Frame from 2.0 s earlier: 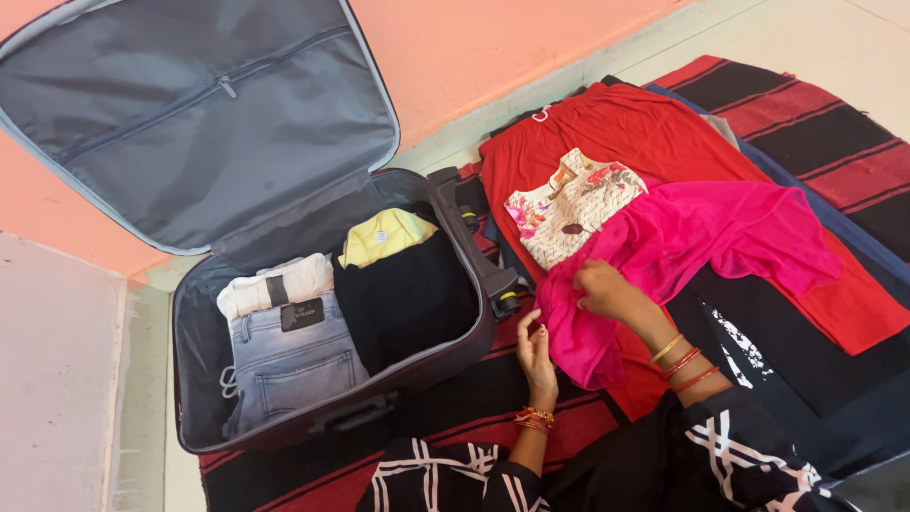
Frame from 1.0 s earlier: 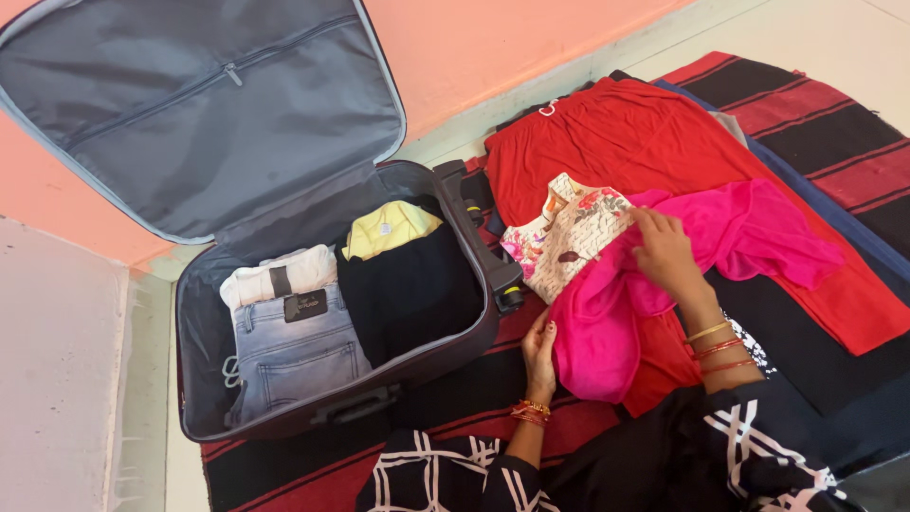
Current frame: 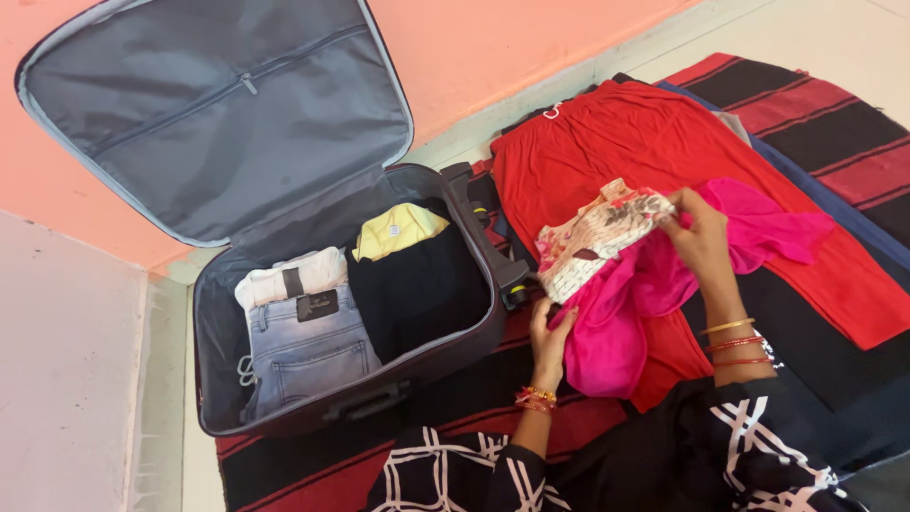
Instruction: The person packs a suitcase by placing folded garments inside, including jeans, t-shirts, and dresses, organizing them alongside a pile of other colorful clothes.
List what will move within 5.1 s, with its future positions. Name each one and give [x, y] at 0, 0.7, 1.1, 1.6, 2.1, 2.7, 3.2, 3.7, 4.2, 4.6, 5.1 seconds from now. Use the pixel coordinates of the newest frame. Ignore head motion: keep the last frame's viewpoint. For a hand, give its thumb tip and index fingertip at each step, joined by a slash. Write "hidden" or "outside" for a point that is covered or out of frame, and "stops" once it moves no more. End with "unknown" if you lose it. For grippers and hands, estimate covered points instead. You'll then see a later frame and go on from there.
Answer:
pink dress with cream floral bodice: [640, 267] [639, 276] [650, 280] [675, 292] [692, 282] [686, 287] [619, 256] [615, 261] [697, 379] [651, 213] [630, 268]
left hand: [576, 312]/[563, 295] [574, 320]/[543, 286] [582, 330]/[578, 308] [591, 317]/[595, 296] [598, 325]/[609, 298] [586, 312]/[622, 266] [579, 312]/[538, 270] [577, 320]/[561, 307] [551, 372]/[574, 345] [524, 327]/[545, 299] [549, 332]/[547, 325]
right hand: [656, 218]/[666, 211] [660, 261]/[649, 224] [699, 225]/[683, 209] [778, 223]/[766, 195] [811, 217]/[799, 188] [805, 202]/[816, 179] [685, 253]/[717, 199] [673, 244]/[700, 235] [870, 197]/[877, 168] [875, 193]/[891, 160] [718, 237]/[755, 212]

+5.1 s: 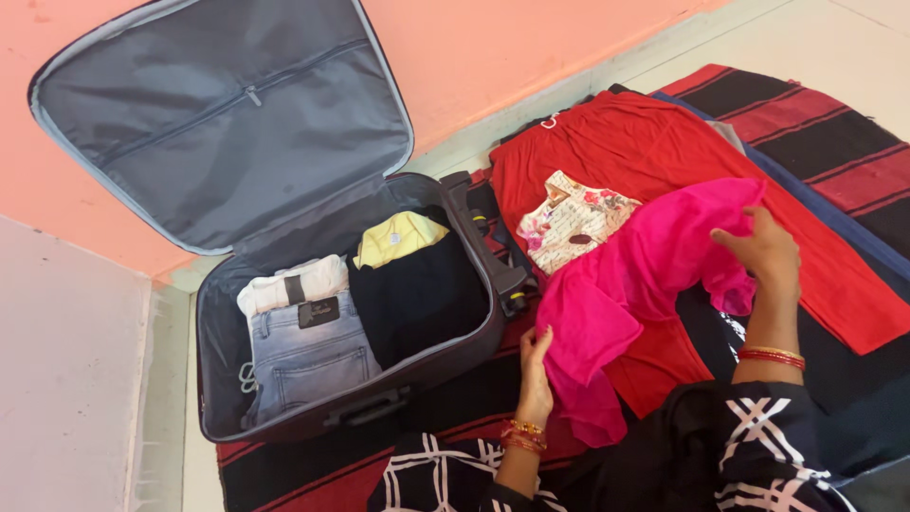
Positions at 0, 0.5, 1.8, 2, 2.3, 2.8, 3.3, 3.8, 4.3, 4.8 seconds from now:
pink dress with cream floral bodice: [628, 267] [628, 266] [627, 259] [625, 262] [612, 265] [611, 258] [620, 273] [625, 271] [647, 299] [611, 260]
left hand: [548, 331]/[547, 324] [531, 345]/[527, 327] [593, 250]/[596, 225] [583, 255]/[578, 234] [572, 281]/[557, 265] [600, 304]/[567, 282] [576, 308]/[599, 304] [615, 334]/[596, 309] [619, 366]/[647, 356] [561, 269]/[576, 253]
right hand: [716, 237]/[752, 212] [771, 226]/[774, 194] [682, 211]/[680, 187] [649, 250]/[653, 199] [639, 269]/[665, 212] [640, 245]/[650, 238] [645, 253]/[671, 240] [649, 264]/[678, 234] [689, 257]/[691, 237] [663, 211]/[658, 193]

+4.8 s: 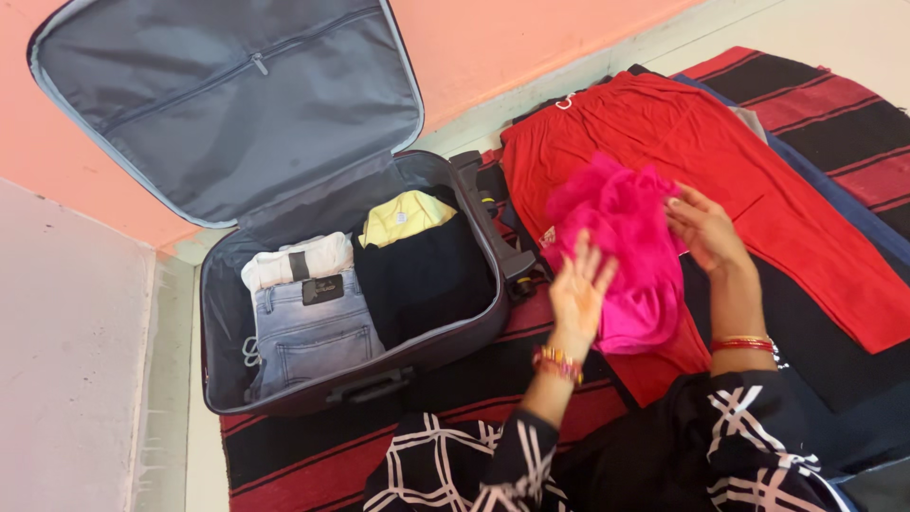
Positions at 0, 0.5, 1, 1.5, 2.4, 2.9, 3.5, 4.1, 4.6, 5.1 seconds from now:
pink dress with cream floral bodice: [620, 252] [614, 253] [612, 249] [597, 234] [606, 230] [603, 227] [600, 220] [615, 233] [615, 257] [600, 286]
left hand: [568, 260]/[583, 243] [569, 302]/[563, 294] [610, 317]/[607, 312] [578, 260]/[546, 237] [573, 247]/[558, 201] [631, 294]/[652, 264] [610, 272]/[598, 216] [603, 254]/[596, 227] [598, 275]/[612, 263] [585, 302]/[582, 284]
right hand: [676, 202]/[671, 183] [688, 227]/[685, 219] [651, 253]/[653, 259] [641, 226]/[633, 200] [638, 239]/[633, 207] [634, 242]/[631, 207] [635, 240]/[633, 211] [687, 211]/[672, 228] [659, 219]/[673, 194] [567, 275]/[563, 232]

